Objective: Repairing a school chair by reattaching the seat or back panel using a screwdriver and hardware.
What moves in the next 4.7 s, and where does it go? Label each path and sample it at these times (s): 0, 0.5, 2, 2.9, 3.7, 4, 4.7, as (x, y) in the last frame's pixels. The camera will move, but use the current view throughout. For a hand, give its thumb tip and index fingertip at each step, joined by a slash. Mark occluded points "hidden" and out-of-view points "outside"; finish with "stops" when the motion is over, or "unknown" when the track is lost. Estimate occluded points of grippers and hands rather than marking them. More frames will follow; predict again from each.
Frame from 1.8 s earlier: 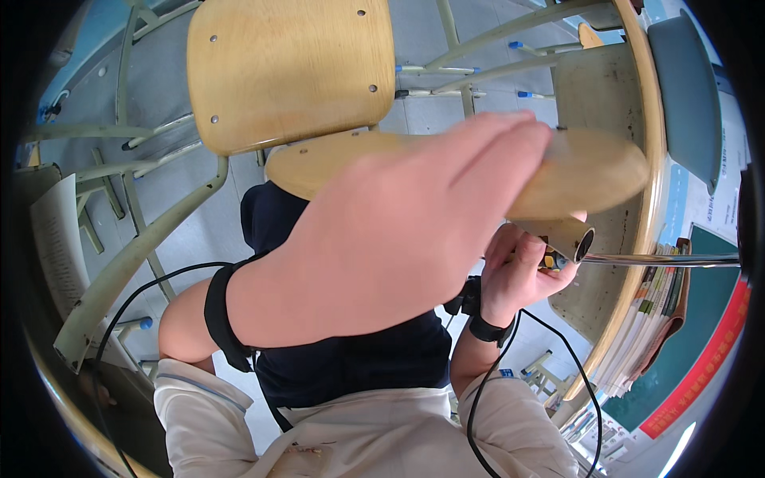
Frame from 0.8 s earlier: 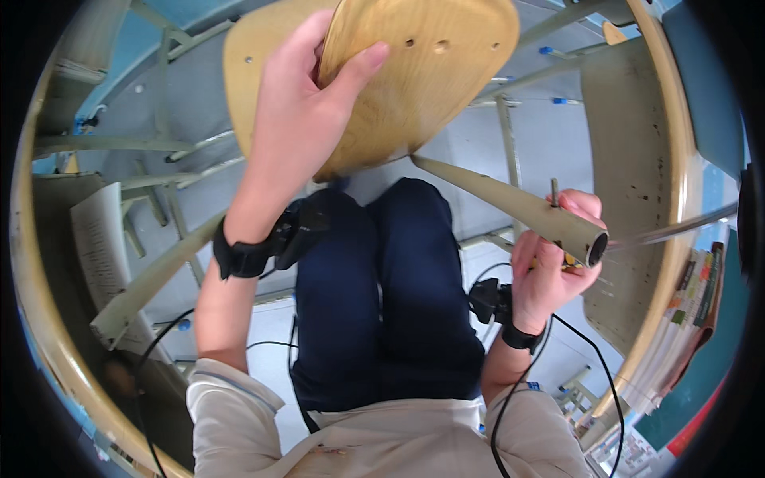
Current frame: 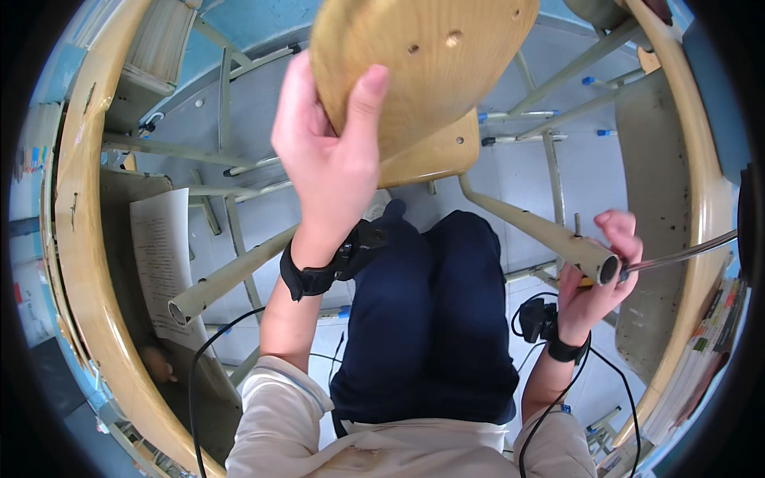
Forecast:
wooden chair back panel: (421, 66) (457, 71) (495, 105) (563, 181) (566, 182) (570, 187) (578, 192)
yellow and black screwdriver: (651, 263) (578, 51) (673, 229) (641, 256) stops
metal screw: (577, 223) hidden hidden (566, 209) (566, 208) (567, 211) (571, 217)
left hand: (379, 66)/(351, 33) (418, 84)/(399, 58) (484, 103)/(457, 58) (541, 211)/(534, 154) (544, 214)/(534, 151) (544, 216)/(535, 157) (554, 223)/(547, 164)
right hand: (603, 247)/(605, 221) (542, 60)/(536, 35) (632, 223)/(622, 188) (558, 249)/(580, 220) stops

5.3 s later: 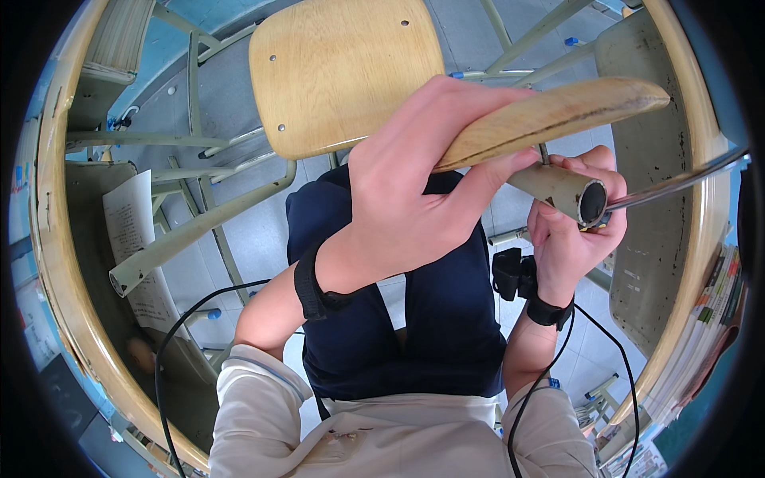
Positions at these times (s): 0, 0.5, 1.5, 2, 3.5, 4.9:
wooden chair back panel: (546, 119) (541, 107) (547, 117) (564, 134) (556, 132) (557, 130)
yellow and black screwdriver: (646, 195) (646, 184) (643, 183) (647, 185) (632, 182) (517, 296)
metal screw: (544, 154) (543, 149) (536, 153) hidden hidden (508, 162)
left hand: (524, 162)/(498, 91) (516, 152)/(495, 70) (512, 148)/(507, 99) (519, 154)/(507, 101) (498, 148)/(514, 112) (499, 162)/(487, 123)
right hand: (539, 190)/(564, 158) (534, 192)/(552, 157) (524, 186)/(535, 155) (526, 187)/(538, 158) (541, 209)/(572, 163) (504, 344)/(521, 329)

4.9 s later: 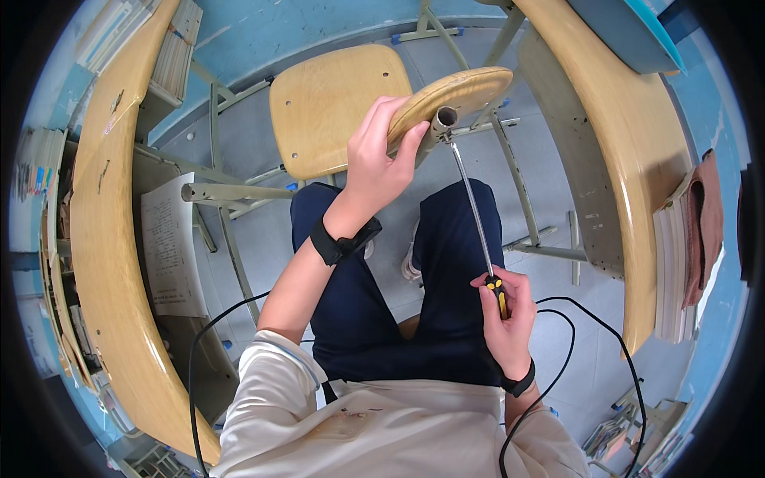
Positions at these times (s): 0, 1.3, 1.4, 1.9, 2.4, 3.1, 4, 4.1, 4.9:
yellow and black screwdriver: (482, 239) (480, 239) (480, 239) (489, 242) (491, 238) (500, 236) (490, 242) (490, 242) (498, 239)
left hand: (425, 121)/(412, 101) (423, 122)/(412, 101) (423, 122)/(413, 104) (425, 119)/(417, 101) (428, 116)/(418, 95) (432, 115)/(427, 94) (435, 113)/(430, 94) (434, 113)/(429, 96) (431, 116)/(427, 102)
right hand: (482, 286)/(493, 268) (480, 288)/(491, 272) (479, 287)/(490, 272) (494, 288)/(490, 271) (515, 273)/(495, 271) (500, 283)/(513, 276) (514, 271)/(473, 289) (514, 272)/(474, 289) (524, 265)/(496, 286)

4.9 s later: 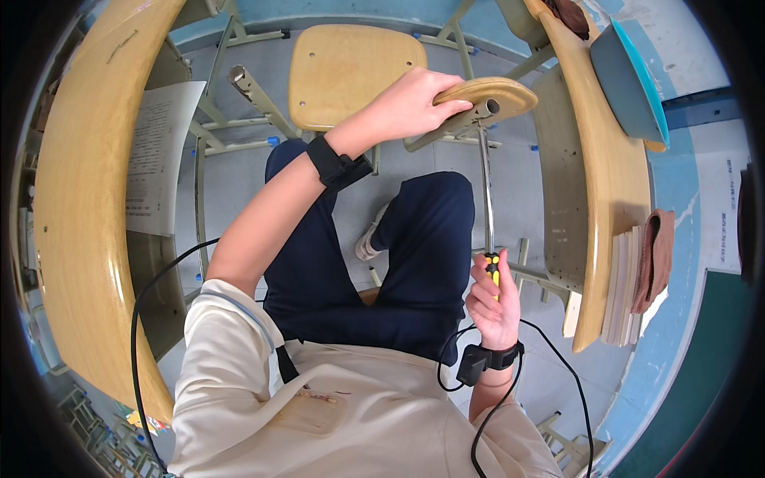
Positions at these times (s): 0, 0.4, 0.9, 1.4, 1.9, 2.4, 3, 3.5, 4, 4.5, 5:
wooden chair back panel: (490, 93) (489, 94) (490, 95) (492, 92) (515, 87) (514, 87) (509, 84) stops
yellow and black screwdriver: (489, 221) (492, 221) (496, 219) (503, 215) (531, 198) (522, 206) stops
metal screw: (480, 123) (482, 124) (484, 123) (485, 120) (512, 114) (516, 119) (515, 119) (515, 120) (512, 118) stops
left hand: (470, 104)/(466, 94) (472, 105)/(465, 95) (473, 103)/(467, 95) (476, 101)/(468, 93) (501, 96)/(500, 83) (502, 96)/(504, 82) (502, 94)/(499, 79) (499, 93)/(498, 78) (499, 94)/(496, 79) (494, 94)/(488, 80) (496, 96)/(488, 81)
right hand: (505, 249)/(482, 260) (483, 262)/(490, 263) (480, 264)/(487, 263) (499, 253)/(503, 256) (528, 234)/(530, 237) (533, 241)/(509, 248) (521, 241)/(506, 245) (505, 242)/(520, 242) (520, 238)/(498, 241) (520, 239)/(517, 242) (507, 239)/(519, 242)

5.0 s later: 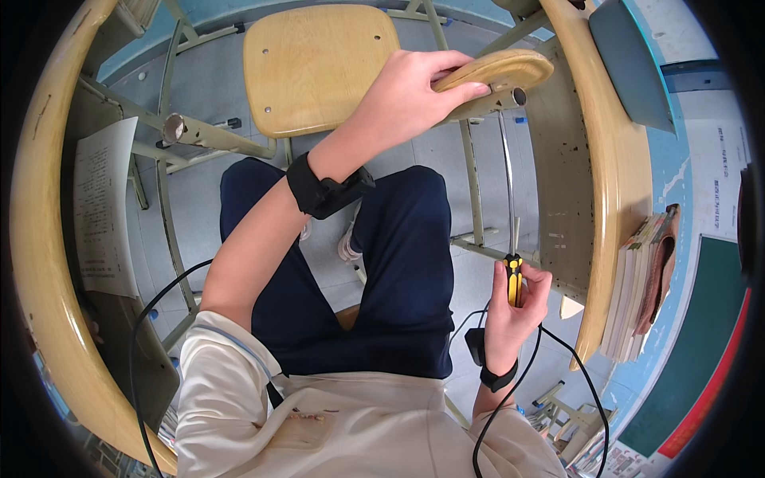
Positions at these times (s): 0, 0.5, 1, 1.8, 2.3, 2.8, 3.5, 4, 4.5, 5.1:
wooden chair back panel: (496, 73) (497, 72) (498, 72) (497, 71) (499, 72) (501, 69) (500, 68) (500, 66) (501, 67) (474, 93)
yellow and black screwdriver: (512, 221) (508, 219) (505, 220) (503, 218) (504, 219) (506, 219) (498, 223) (501, 218) (506, 219) (494, 217)
left hand: (482, 89)/(470, 68) (482, 87)/(476, 60) (482, 86)/(477, 59) (480, 85)/(478, 59) (484, 83)/(483, 56) (484, 81)/(482, 54) (485, 78)/(477, 48) (483, 77)/(479, 51) (482, 79)/(478, 52) (505, 88)/(497, 31)
right hand: (498, 261)/(513, 264) (492, 264)/(500, 265) (502, 263)/(497, 259) (491, 257)/(501, 256) (501, 258)/(502, 258) (516, 252)/(486, 252) (509, 251)/(484, 251) (504, 254)/(490, 252) (494, 255)/(510, 261) (509, 252)/(489, 256)

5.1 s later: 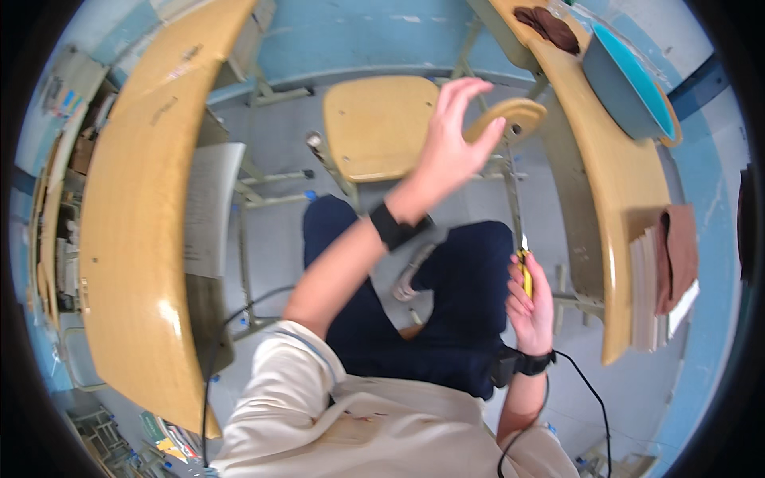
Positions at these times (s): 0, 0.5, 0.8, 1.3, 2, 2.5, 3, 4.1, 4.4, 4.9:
yellow and black screwdriver: (518, 227) (520, 226) (520, 226) (521, 223) (535, 222) stops
right hand: (533, 254)/(517, 258) (534, 255)/(515, 257) (533, 255)/(515, 257) (531, 261)/(517, 261) (540, 254)/(539, 252) (529, 255)/(539, 255) (537, 252)/(524, 255) stops

